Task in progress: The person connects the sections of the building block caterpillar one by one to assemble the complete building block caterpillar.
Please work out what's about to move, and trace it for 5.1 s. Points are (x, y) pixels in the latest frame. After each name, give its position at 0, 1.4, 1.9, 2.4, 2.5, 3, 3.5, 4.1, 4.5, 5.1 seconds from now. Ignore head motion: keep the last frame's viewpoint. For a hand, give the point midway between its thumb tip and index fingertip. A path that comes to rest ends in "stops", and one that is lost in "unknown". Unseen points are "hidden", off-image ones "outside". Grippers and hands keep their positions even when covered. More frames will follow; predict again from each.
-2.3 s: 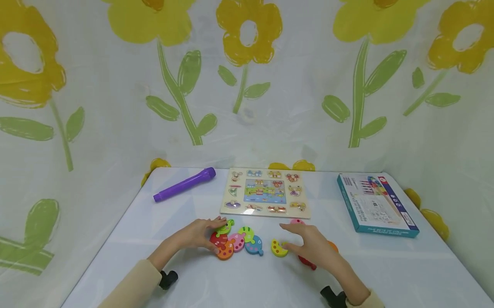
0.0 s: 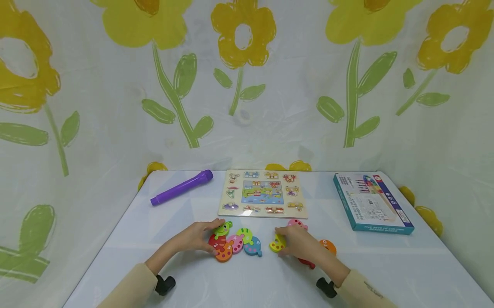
yellow caterpillar block: (277, 245) (266, 255) (261, 256) stops
right hand: (274, 246) (262, 259) (259, 258) (257, 260) (258, 259) (262, 255) (268, 255) (277, 253) (288, 255) (306, 262)

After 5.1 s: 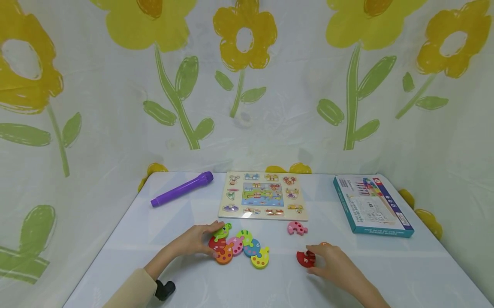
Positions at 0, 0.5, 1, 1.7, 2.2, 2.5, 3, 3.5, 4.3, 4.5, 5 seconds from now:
red caterpillar block: (306, 259) (303, 259) (300, 257) (297, 255) (295, 256) (291, 256) (285, 251) (278, 249) (270, 248) stops
right hand: (306, 264) (304, 263) (296, 260) (293, 258) (292, 261) (289, 262) (282, 257) (274, 254) (267, 252) stops

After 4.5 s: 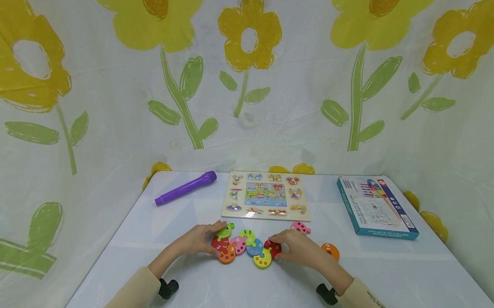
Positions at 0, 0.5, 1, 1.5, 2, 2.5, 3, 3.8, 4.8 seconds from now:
pink caterpillar block: (299, 228) (299, 228) (299, 228) (299, 228) (299, 228) (299, 228) (298, 229) (296, 230) (288, 233)
right hand: (270, 252) (270, 251) (280, 249) (289, 244) (295, 237) (298, 234) (298, 232) (296, 234) (287, 238)

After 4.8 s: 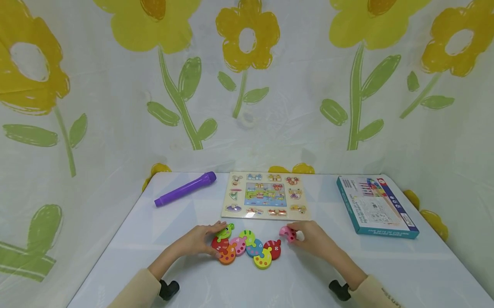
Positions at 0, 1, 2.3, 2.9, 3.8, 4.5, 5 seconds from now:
pink caterpillar block: (288, 233) (281, 239) stops
right hand: (287, 238) (281, 245) (283, 245) (297, 246) (316, 253) (329, 257) (329, 262)

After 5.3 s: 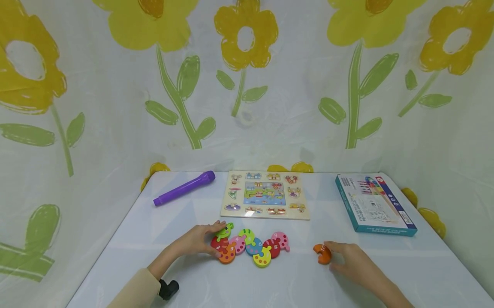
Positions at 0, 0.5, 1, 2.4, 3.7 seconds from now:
orange caterpillar tail block: (323, 252) (323, 255) (325, 259) (296, 252) (290, 249)
right hand: (326, 260) (322, 260) (323, 263) (293, 257) (288, 253)

